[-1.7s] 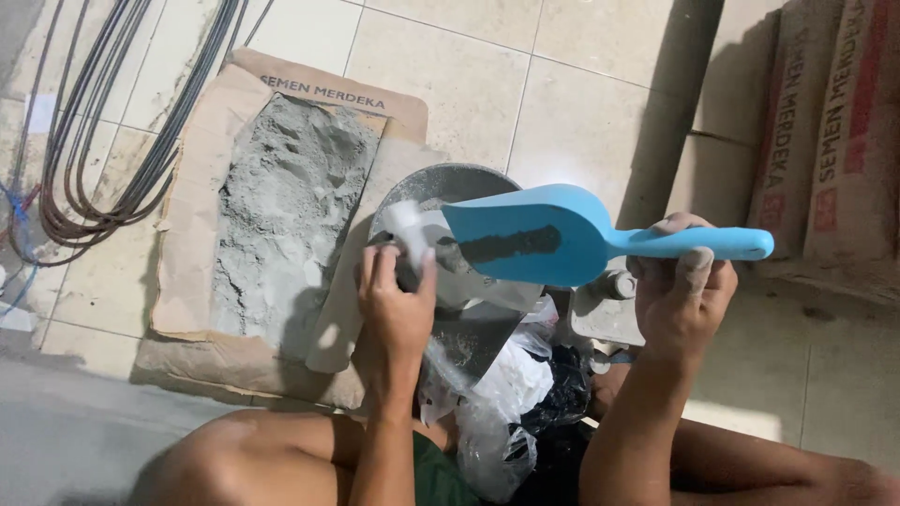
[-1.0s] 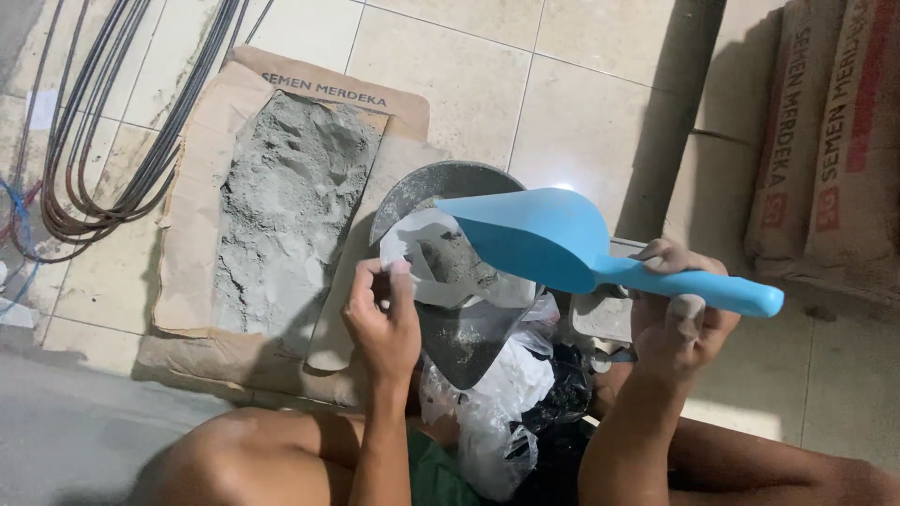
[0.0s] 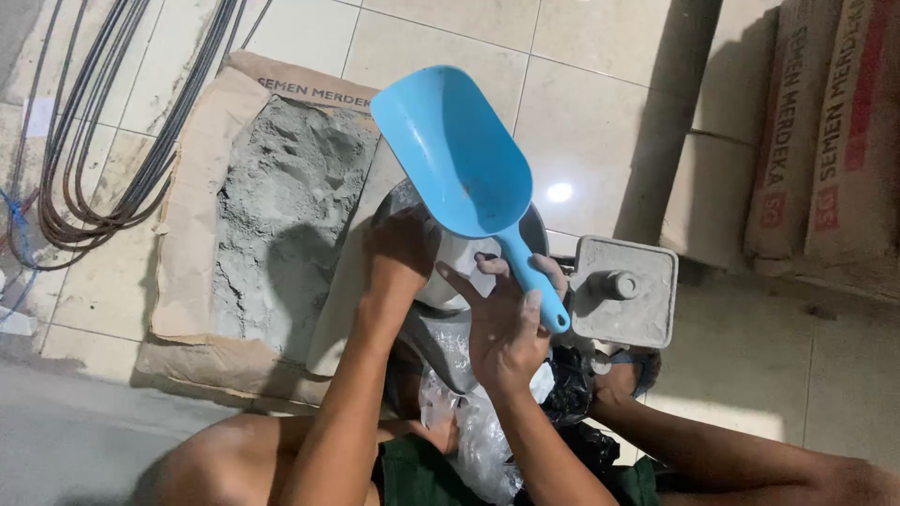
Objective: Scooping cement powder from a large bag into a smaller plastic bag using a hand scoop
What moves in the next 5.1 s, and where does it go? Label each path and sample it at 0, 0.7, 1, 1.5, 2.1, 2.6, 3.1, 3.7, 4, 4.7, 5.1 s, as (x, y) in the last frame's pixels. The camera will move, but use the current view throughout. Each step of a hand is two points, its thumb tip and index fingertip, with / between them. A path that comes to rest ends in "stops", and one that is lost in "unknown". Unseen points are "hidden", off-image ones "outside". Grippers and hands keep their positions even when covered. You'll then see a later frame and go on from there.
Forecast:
blue plastic hand scoop: (467, 171) (553, 159) (468, 163) (540, 144) (490, 137) (480, 174) (367, 112) (323, 133) (317, 137) (387, 117) (392, 167)
small white plastic bag of cement: (453, 261) (464, 256) (442, 259) (454, 258) (448, 257) (454, 265) (451, 259) (428, 261) (428, 265) (440, 263) (431, 269)
left hand: (442, 219)/(424, 229) (430, 243)/(389, 210) (409, 272)/(377, 242) (391, 287)/(367, 247) (409, 314)/(364, 259) (410, 304)/(386, 286) (425, 301)/(396, 291) (412, 297)/(396, 293) (416, 295)/(405, 315) (410, 290)/(398, 318) (410, 285)/(418, 323)
right hand: (539, 292)/(540, 259) (587, 269)/(598, 242) (531, 276)/(534, 249) (592, 249)/(603, 223) (556, 228)/(557, 205) (612, 225)/(586, 184) (413, 100)/(395, 98) (352, 112)/(338, 116) (353, 103)/(335, 116) (522, 146)/(485, 120) (518, 245)/(487, 207)

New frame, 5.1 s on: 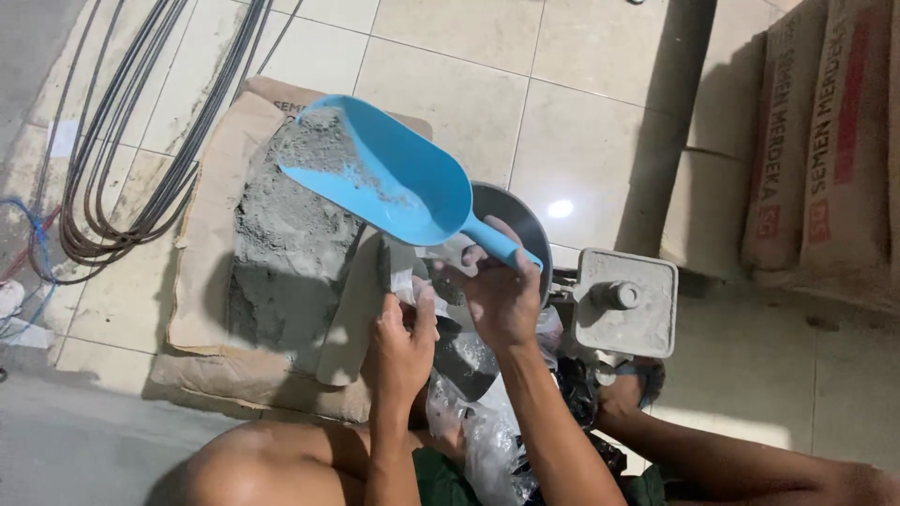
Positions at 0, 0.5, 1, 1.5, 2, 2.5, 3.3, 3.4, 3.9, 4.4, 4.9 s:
blue plastic hand scoop: (401, 180) (491, 148) (445, 192) (465, 181) (456, 179) (475, 181) (549, 228) (551, 230) (550, 243) (544, 256) (547, 256)
small white plastic bag of cement: (439, 275) (443, 266) (442, 284) (428, 268) (448, 272) (460, 269) (448, 277) (448, 277) (442, 275) stops
left hand: (419, 291)/(426, 327) (378, 299)/(386, 317) (436, 254)/(421, 224) (497, 283)/(478, 307) (522, 327)/(521, 325) (412, 292)/(406, 302) (405, 302)/(388, 273) (406, 303)/(387, 274) (404, 305)/(377, 271) stops
right hand: (520, 252)/(490, 217) (596, 232)/(572, 193) (579, 264)/(545, 225) (594, 266)/(567, 227) (586, 247)/(558, 213) (596, 247)/(568, 215) (693, 246)/(650, 227) (692, 246)/(653, 231) (683, 277)/(651, 257) (679, 283)/(649, 269) (681, 282)/(654, 268)

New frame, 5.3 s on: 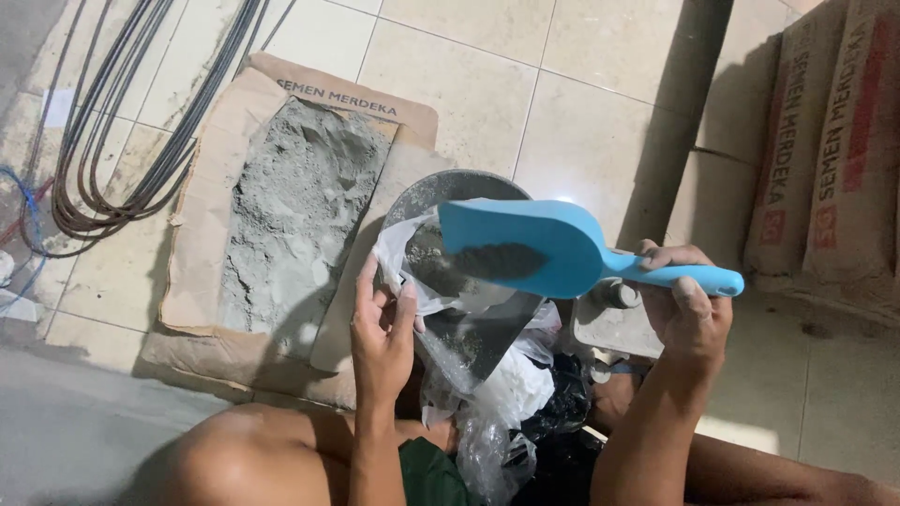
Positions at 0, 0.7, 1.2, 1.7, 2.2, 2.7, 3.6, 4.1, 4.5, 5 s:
blue plastic hand scoop: (554, 253) (550, 254) (525, 215) (464, 169) (515, 138) (511, 140) (424, 179) (460, 171) (434, 169) (442, 183)
small white plastic bag of cement: (442, 263) (442, 261) (448, 267) (450, 262) (473, 254) (472, 257) (440, 275) (441, 267) (452, 275) (452, 275)
left hand: (405, 290)/(372, 252) (408, 292)/(372, 253) (402, 293)/(385, 264) (403, 295)/(392, 265) (416, 303)/(409, 261) (426, 303)/(409, 260) (432, 305)/(378, 278) (490, 313)/(449, 267) (503, 361)/(495, 373) (458, 296)/(445, 280)
right hand: (684, 282)/(653, 268) (670, 297)/(641, 281) (660, 270)/(629, 246) (581, 244)/(557, 219) (654, 232)/(624, 211) (655, 233)/(622, 209) (554, 241)/(530, 214) (609, 258)/(583, 227) (556, 238)/(532, 217) (571, 244)/(544, 220)

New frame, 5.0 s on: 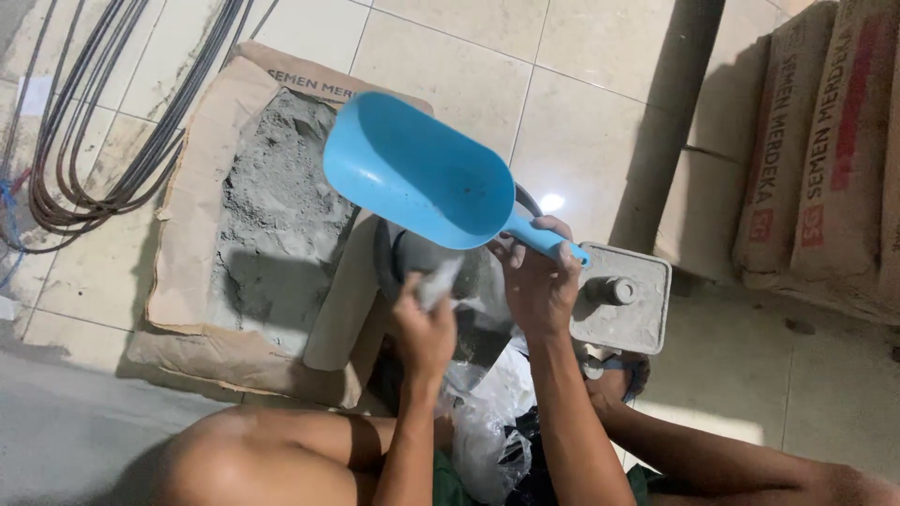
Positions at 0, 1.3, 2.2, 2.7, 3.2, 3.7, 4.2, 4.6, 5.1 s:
blue plastic hand scoop: (437, 180) (364, 106) (389, 111) (355, 136) (323, 143) (348, 124) (392, 120) (396, 181) (479, 168)
small white plastic bag of cement: (447, 273) (446, 247) (459, 254) (441, 255) (436, 251) (439, 256) (452, 260) (438, 273) (451, 260)
left hand: (453, 293)/(440, 277) (432, 287)/(431, 284) (434, 292)/(434, 283) (432, 288)/(428, 295) (428, 285)/(430, 284) (426, 290)/(426, 288) (436, 294)/(439, 285) (413, 295)/(427, 288) (416, 263)/(343, 225)
right hand: (568, 241)/(540, 217) (388, 93)/(381, 99) (495, 92)/(464, 96) (386, 106)/(375, 116) (347, 107)/(335, 118) (426, 88)/(397, 101) (524, 155)/(490, 139) (518, 247)/(492, 221) (599, 236)/(574, 205)

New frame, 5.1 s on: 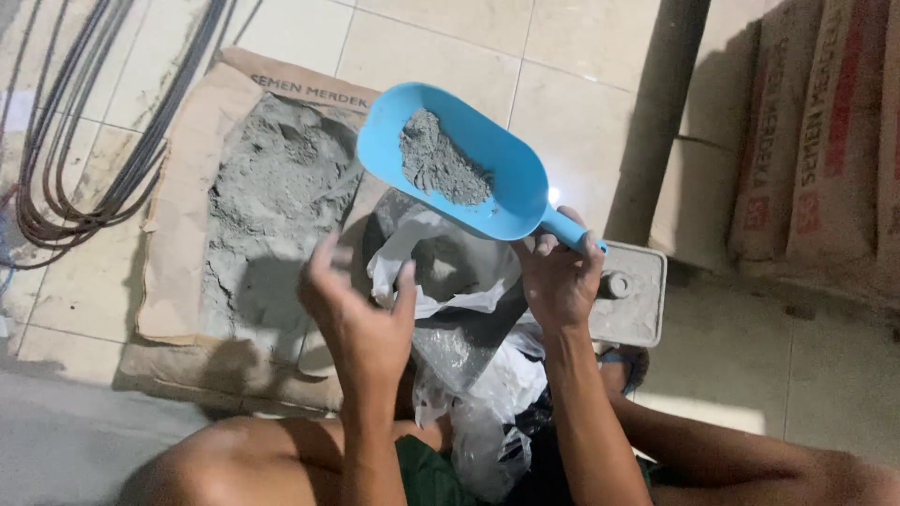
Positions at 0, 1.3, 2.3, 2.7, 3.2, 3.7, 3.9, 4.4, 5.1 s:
blue plastic hand scoop: (468, 170) (483, 206) (539, 246) (554, 256) (553, 256) (551, 265) (552, 264) (558, 256) (564, 253)
left hand: (405, 270)/(329, 234) (383, 285)/(349, 250) (508, 327)/(505, 326) (424, 292)/(365, 259) (404, 285)/(387, 243) (398, 288)/(380, 242) (398, 289)/(382, 245) (428, 252)/(409, 204) (424, 277)/(372, 231)
right hand: (591, 234)/(565, 204) (608, 256)/(581, 229) (690, 250)/(640, 223) (716, 265)/(660, 244) (713, 273)/(661, 250) (716, 285)/(669, 262) (719, 288)/(670, 263) (718, 272)/(676, 255) (728, 282)/(675, 260)

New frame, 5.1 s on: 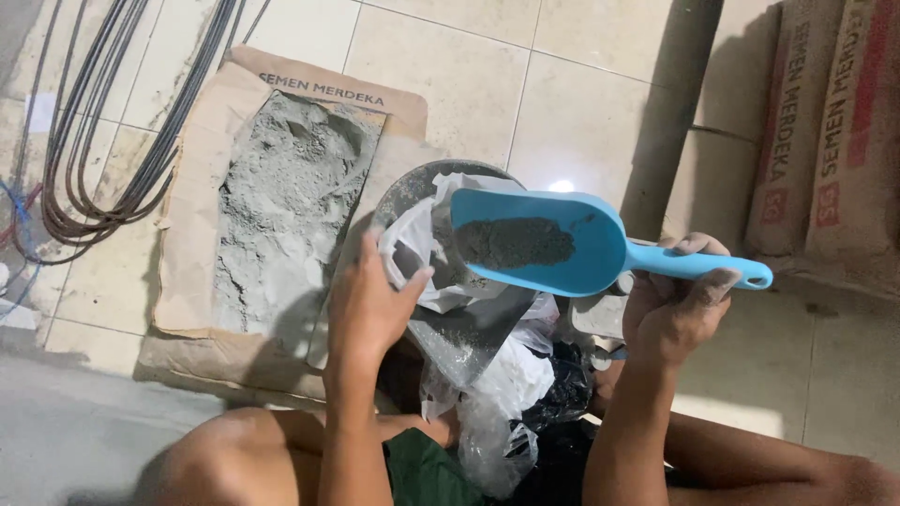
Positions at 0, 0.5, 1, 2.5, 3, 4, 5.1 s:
blue plastic hand scoop: (568, 246) (570, 252) (567, 247) (556, 258) (549, 261) (548, 268) (492, 155)
small white plastic bag of cement: (447, 249) (451, 255) (444, 254) (445, 270) (444, 267) (442, 265) (459, 256)
left hand: (428, 270)/(377, 224) (400, 280)/(391, 257) (493, 346)/(483, 293) (403, 295)/(392, 268) (399, 292)/(391, 262) (402, 292)/(393, 260) (403, 295)/(389, 241)
right hand: (736, 276)/(683, 253) (738, 288)/(689, 262) (731, 277)/(680, 255) (723, 290)/(675, 269) (709, 296)/(664, 273) (698, 319)/(665, 284) (639, 210)/(609, 182)

